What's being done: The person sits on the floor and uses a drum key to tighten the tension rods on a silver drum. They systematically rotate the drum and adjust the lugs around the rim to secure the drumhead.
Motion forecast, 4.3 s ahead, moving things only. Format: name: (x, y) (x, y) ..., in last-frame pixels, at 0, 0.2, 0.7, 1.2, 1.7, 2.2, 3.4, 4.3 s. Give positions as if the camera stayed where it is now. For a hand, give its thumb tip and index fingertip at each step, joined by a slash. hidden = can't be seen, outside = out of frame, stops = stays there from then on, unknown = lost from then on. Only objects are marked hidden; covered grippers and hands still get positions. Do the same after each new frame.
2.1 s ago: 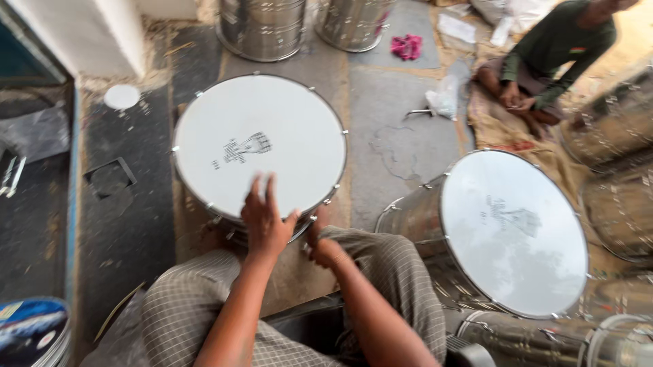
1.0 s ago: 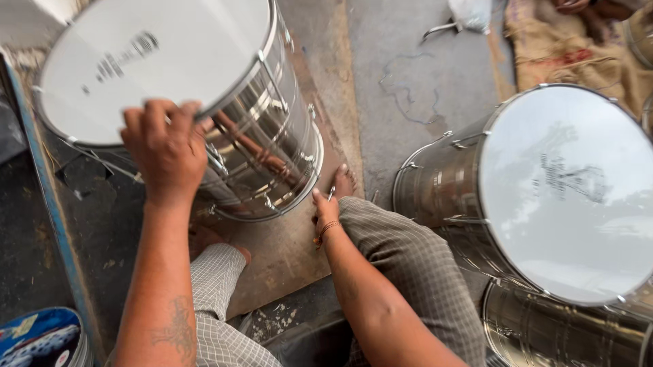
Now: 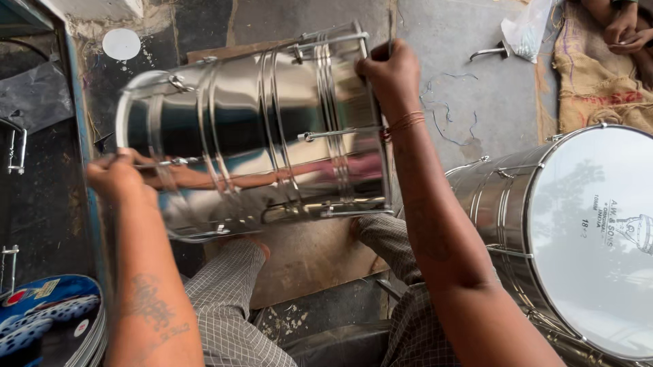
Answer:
silver drum with white head: (255, 138) (299, 128) (318, 128) (302, 205) (275, 192) (279, 204) (279, 207) (256, 184)
small steel wrench: (391, 36) (380, 21) (229, 119) (232, 290) (414, 238) (379, 253) (372, 243) (359, 240)
left hand: (126, 152)/(112, 158) (181, 172)/(170, 177) (228, 208)/(246, 207) (239, 271)/(258, 252) (202, 258)/(200, 252) (354, 298)/(361, 275) (362, 270)/(361, 261) (327, 252)/(318, 244)
right hand: (360, 63)/(374, 60) (366, 50)/(375, 37) (252, 139)/(252, 125) (243, 300)/(249, 280) (393, 242)/(393, 242) (354, 256)/(354, 253) (353, 251)/(360, 248) (343, 242)/(343, 243)

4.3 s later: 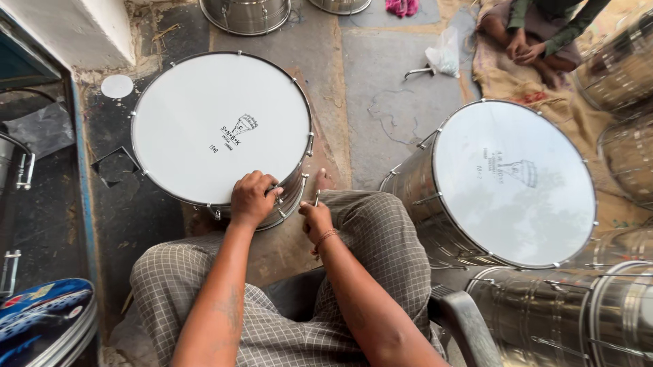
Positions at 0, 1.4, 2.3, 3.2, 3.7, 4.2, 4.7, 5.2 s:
small steel wrench: (316, 201) (281, 207) (282, 212) (278, 224) (284, 214) (287, 225) (284, 219) (281, 213)
left hand: (281, 190)/(274, 184) (280, 186)/(270, 186) (280, 189)/(270, 188) (267, 198)/(257, 189) (280, 194)/(264, 188) (279, 203)/(263, 196) stops
right hand: (303, 203)/(304, 205) (287, 197)/(282, 210) (284, 198)/(282, 207) (276, 228)/(278, 225) (277, 213)/(275, 220) (283, 234)/(284, 231) (249, 233)/(246, 218) (282, 218)/(281, 219)

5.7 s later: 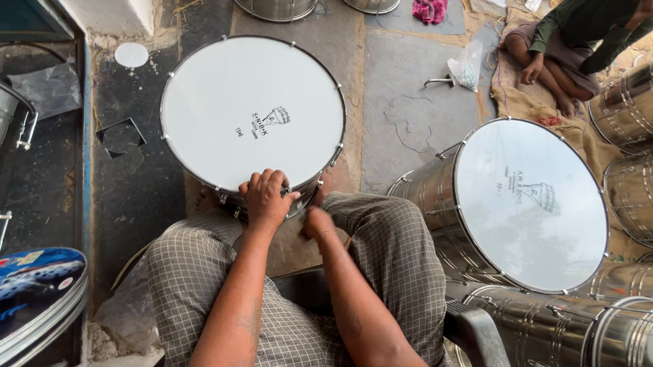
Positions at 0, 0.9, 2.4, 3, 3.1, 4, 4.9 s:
small steel wrench: (305, 209) (295, 206) (286, 220) (297, 201) (295, 196) (286, 217) (286, 220)
right hand: (300, 229)/(305, 213) (294, 207)/(292, 214) (279, 224)/(277, 220) (306, 202)/(305, 197) (309, 188)/(309, 181) (272, 225)/(270, 224) (283, 225)/(281, 228)

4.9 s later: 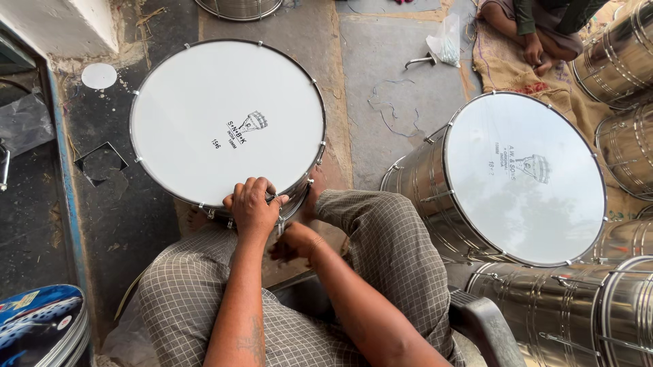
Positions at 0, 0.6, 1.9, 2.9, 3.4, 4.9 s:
small steel wrench: (281, 227) (290, 207) (306, 203) (283, 214) (313, 188) (285, 226)
left hand: (288, 198)/(271, 194) (289, 196)/(273, 191) (289, 199)/(272, 194) (289, 196)/(273, 191) (220, 172)/(199, 162) (294, 200)/(286, 196)
right hand: (278, 233)/(277, 237) (301, 213)/(302, 212) (307, 212)/(311, 201) (274, 217)/(270, 222) (309, 192)/(308, 193) (285, 220)/(282, 228)

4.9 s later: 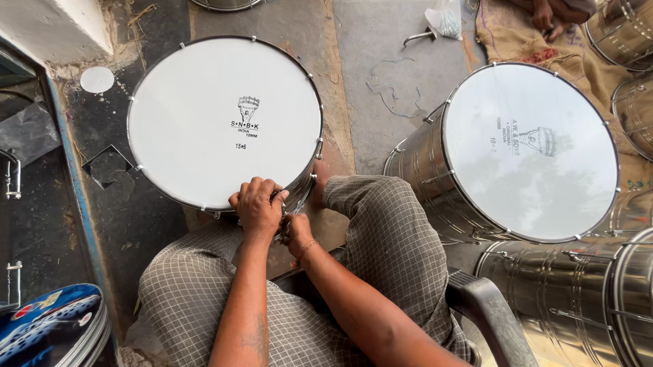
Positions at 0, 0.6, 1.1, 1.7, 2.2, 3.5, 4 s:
silver drum with white head: (227, 131) (234, 124) (229, 127) (257, 138) (225, 126) (229, 133) (228, 127)
right hand: (284, 213)/(281, 221) (286, 200)/(284, 207) (286, 204)/(285, 213) (283, 206)/(285, 213) (285, 203)/(288, 215) (276, 236)/(274, 231) (284, 228)/(289, 230)

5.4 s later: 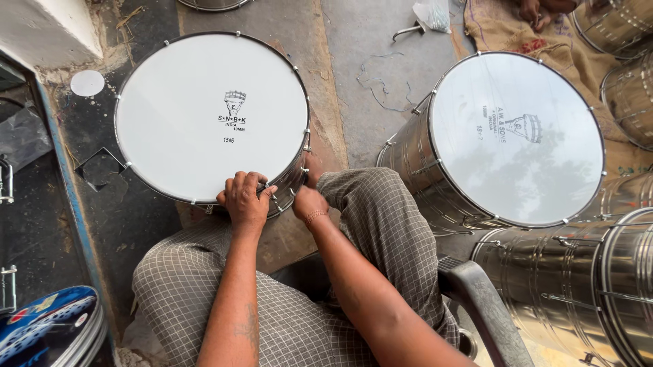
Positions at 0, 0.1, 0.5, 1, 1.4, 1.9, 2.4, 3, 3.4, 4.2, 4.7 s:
small steel wrench: (293, 194) (282, 208) (273, 203) (292, 192) (273, 203) (281, 198) (291, 194) (275, 201) (275, 206) (276, 198) (280, 196)
right hand: (299, 198)/(302, 196) (287, 215)/(283, 211) (253, 207)/(259, 206) (296, 197)/(299, 195) (256, 211)/(260, 211) (291, 201)/(294, 196) (297, 201)/(298, 201) (252, 207)/(254, 206) (275, 214)/(273, 216) (256, 205)/(262, 201) (284, 203)/(286, 202)

